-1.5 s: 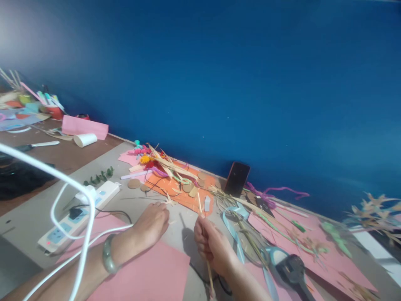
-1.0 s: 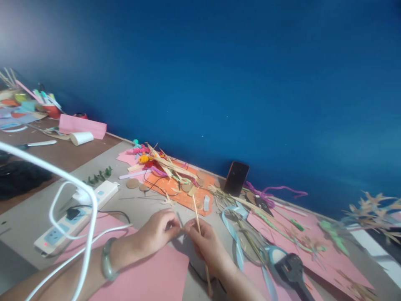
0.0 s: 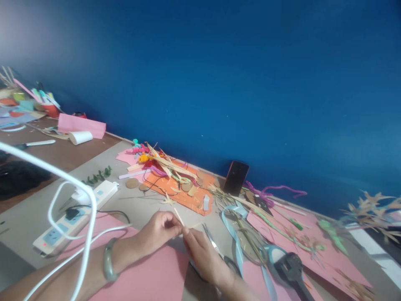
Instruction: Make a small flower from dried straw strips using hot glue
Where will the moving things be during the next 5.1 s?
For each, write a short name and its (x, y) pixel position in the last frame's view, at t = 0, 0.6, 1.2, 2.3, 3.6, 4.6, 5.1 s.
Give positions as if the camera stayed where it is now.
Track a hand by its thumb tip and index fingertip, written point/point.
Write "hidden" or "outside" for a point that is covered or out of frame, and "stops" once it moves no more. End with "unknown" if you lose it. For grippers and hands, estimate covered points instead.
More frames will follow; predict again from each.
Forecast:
long wooden stick: (193, 242) (200, 254) (199, 252) (196, 252) (202, 256) (200, 255) (213, 237)
small leaf-shaped straw piece: (192, 227) (187, 224) (193, 219) (192, 222) (186, 221) (185, 222) (175, 198)
left hand: (185, 227)/(182, 231) (183, 223)/(180, 229) (183, 221)/(179, 227) (184, 224)/(181, 231) (179, 218)/(176, 224) (182, 221)/(177, 228) (169, 199)/(167, 205)
right hand: (184, 227)/(188, 248) (192, 219)/(198, 243) (189, 221)/(194, 243) (183, 227)/(187, 249) (194, 217)/(200, 241) (195, 217)/(197, 244) (210, 212)/(208, 233)

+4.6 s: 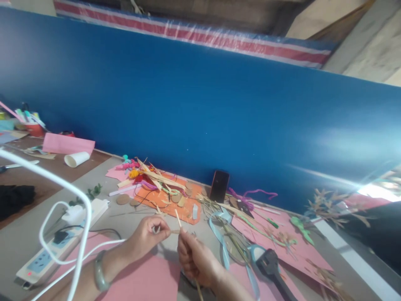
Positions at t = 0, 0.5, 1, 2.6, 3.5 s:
long wooden stick: (190, 260) (200, 240) hidden (206, 250) (206, 250)
small leaf-shaped straw piece: (175, 232) (165, 209) (163, 218) (162, 220) hidden
left hand: (172, 229)/(167, 237) (160, 211)/(158, 217) (159, 216)/(159, 222) (159, 220)/(155, 225) (173, 247)/(174, 238)
right hand: (183, 224)/(186, 250) (196, 218)/(195, 237) (202, 236)/(202, 245) outside/(259, 289) (164, 260)/(153, 242)

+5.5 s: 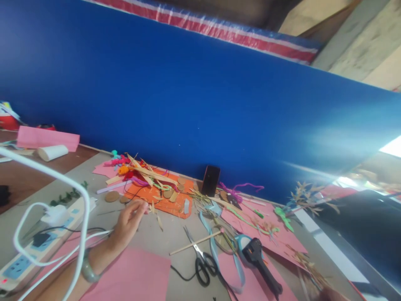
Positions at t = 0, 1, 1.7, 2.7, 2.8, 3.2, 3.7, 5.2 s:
small leaf-shaped straw piece: (159, 222) (159, 222) (159, 222) (155, 209) (155, 208) (154, 203) (155, 208) (152, 196)
left hand: (146, 204)/(146, 214) (149, 216)/(152, 215) (145, 210)/(144, 215) (157, 208)/(156, 218) (156, 204)/(154, 216) (155, 205)/(154, 212) (159, 216)/(157, 219) (153, 203)/(149, 207)

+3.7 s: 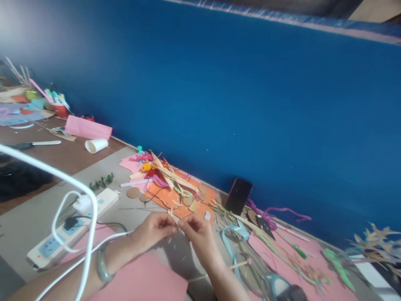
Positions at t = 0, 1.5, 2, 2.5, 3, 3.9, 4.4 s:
small leaf-shaped straw piece: (175, 218) (175, 205) (174, 204) (174, 204) (165, 195) (164, 196) (163, 193)
thin straw stem: hidden (177, 219) (174, 218) (175, 218) (175, 217) (177, 238) hidden
left hand: (179, 228)/(175, 231) (175, 212)/(170, 216) (175, 212)/(169, 215) (173, 211)/(169, 214) (166, 199)/(163, 202) (166, 201)/(163, 207) (164, 199)/(161, 204)
right hand: (179, 219)/(182, 229) (184, 217)/(186, 221) (179, 220)/(182, 222) (179, 219)/(181, 223) (182, 215)/(187, 222) (182, 234)/(183, 238) unknown

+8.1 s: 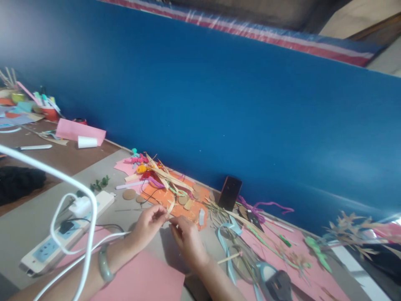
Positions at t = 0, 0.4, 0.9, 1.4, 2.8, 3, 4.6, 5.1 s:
small leaf-shaped straw piece: (171, 207) (172, 210) (172, 212) (169, 209) (167, 205) (170, 209) (167, 219) (167, 219)
small straw flower sprig: (298, 261) (298, 261) (298, 261) (298, 261) (298, 261) (298, 261) (315, 261) (320, 262)
left hand: (171, 214)/(168, 218) (170, 217)/(168, 221) (172, 221)/(167, 225) (171, 220)/(168, 226) (167, 212)/(165, 217) (170, 215)/(167, 221) (165, 218)/(161, 220) (165, 220)/(163, 222)
right hand: (173, 225)/(168, 225) (176, 218)/(177, 223) (174, 219)/(172, 226) (174, 219)/(169, 226) (168, 238)/(174, 238) (173, 221)/(173, 220) (308, 263)/(309, 272) (305, 261)/(306, 265)

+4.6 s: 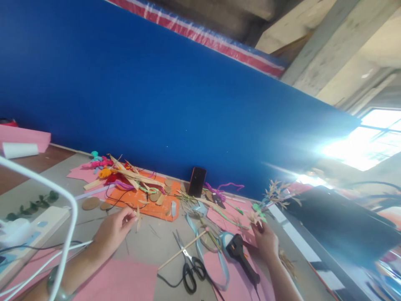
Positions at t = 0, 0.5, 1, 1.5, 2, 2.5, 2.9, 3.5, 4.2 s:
small straw flower sprig: (255, 218) (256, 218) (249, 225) (243, 223) stops
left hand: (135, 218)/(132, 221) (136, 219)/(135, 222) (136, 218)/(136, 220) (136, 219)/(137, 221) (138, 222)/(133, 224) (137, 218)/(130, 224) (133, 215)/(133, 217) (126, 205)/(132, 212) (132, 211)/(134, 206)
right hand: (252, 221)/(253, 228) (250, 220)/(251, 223) (250, 226)/(250, 232) (242, 224)/(246, 230) (244, 228)/(243, 231) (248, 228)/(247, 226) (241, 216)/(236, 222) (172, 208)/(171, 212) (177, 204)/(173, 203)

